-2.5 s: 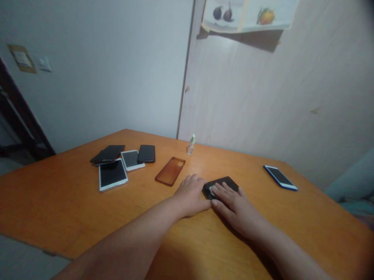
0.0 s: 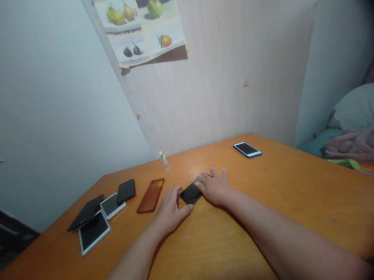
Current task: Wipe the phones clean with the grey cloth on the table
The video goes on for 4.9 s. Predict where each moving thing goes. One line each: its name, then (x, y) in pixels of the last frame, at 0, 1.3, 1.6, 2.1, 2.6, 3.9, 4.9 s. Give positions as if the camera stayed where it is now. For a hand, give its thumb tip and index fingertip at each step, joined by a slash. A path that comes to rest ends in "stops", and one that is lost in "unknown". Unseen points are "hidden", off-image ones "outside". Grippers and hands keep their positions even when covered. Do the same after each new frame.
small grey cloth: (197, 183) (198, 187) (207, 174) (205, 180) (203, 187) (204, 185) (202, 189)
left hand: (190, 206)/(183, 188) (190, 206)/(186, 192) (191, 207)/(186, 192) (194, 207)/(185, 195) (194, 207)/(186, 195) (197, 211)/(187, 199) (197, 211)/(187, 199)
right hand: (195, 185)/(194, 181) (201, 187)/(199, 190) (208, 176)/(207, 178) (210, 178)/(211, 181) (205, 184)/(207, 187) (208, 186)/(208, 187) (203, 190)/(206, 192)

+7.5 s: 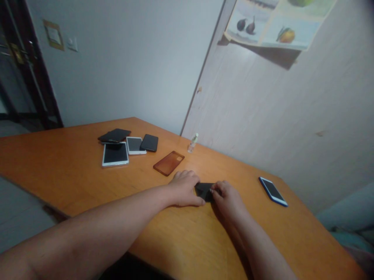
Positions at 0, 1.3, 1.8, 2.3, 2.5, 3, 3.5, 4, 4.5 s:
small grey cloth: (212, 190) (208, 195) (207, 189) (207, 195) (215, 189) (215, 193) (213, 190) (217, 189) (219, 190)
right hand: (216, 192)/(213, 193) (210, 198)/(207, 191) (207, 202)/(206, 193) (206, 201)/(204, 194) (214, 195)/(212, 193) (220, 194)/(215, 194) (215, 193)/(214, 194) (221, 193)/(216, 192) (223, 194)/(218, 192)

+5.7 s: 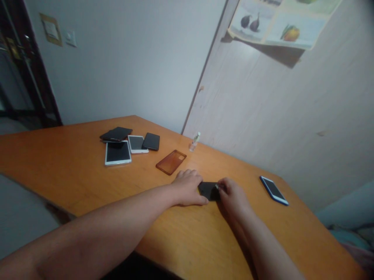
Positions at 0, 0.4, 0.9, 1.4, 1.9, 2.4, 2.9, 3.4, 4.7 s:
small grey cloth: (217, 187) (219, 188) (222, 190) (221, 191) (217, 192) (217, 188) (224, 188) (227, 191) (229, 187)
left hand: (209, 204)/(201, 187) (209, 204)/(201, 187) (209, 203)/(202, 187) (208, 204)/(202, 187) (209, 204)/(202, 188) (209, 204)/(201, 187) (209, 203)/(202, 187) (209, 203)/(202, 188) (203, 195)/(202, 184)
right hand: (221, 190)/(217, 188) (222, 191)/(218, 191) (223, 191)/(220, 191) (221, 192)/(220, 194) (219, 193)/(219, 194) (220, 191)/(219, 193) (224, 190)/(224, 192) (227, 193)/(226, 195) (229, 187)/(228, 189)

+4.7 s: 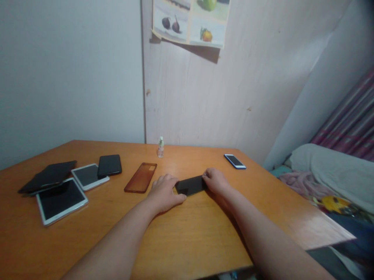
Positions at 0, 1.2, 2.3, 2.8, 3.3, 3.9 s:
small grey cloth: (204, 177) (201, 177) (180, 180) (180, 184) (182, 187) (181, 183)
left hand: (183, 196)/(180, 186) (184, 197)/(180, 185) (184, 196)/(177, 172) (183, 195)/(177, 172) (182, 195)/(178, 176) (184, 195)/(180, 178)
right hand: (204, 176)/(203, 179) (201, 177)/(202, 179) (180, 181)/(180, 183) (182, 188)/(181, 191) stops

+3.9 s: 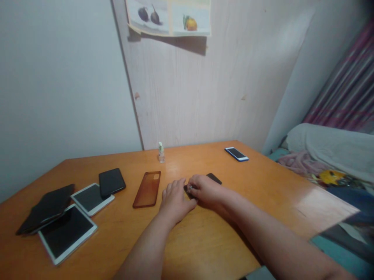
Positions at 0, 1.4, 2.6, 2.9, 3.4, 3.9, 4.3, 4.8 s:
small grey cloth: (189, 188) (199, 194) (200, 191) (199, 188) (198, 184) (198, 182) (198, 182) (193, 186)
right hand: (193, 192)/(192, 195) (208, 195)/(204, 197) (204, 191)/(202, 193) (202, 189)/(201, 191) (201, 187)/(200, 189) (200, 185)/(199, 186) (200, 184)/(199, 185) (196, 186)/(196, 187)

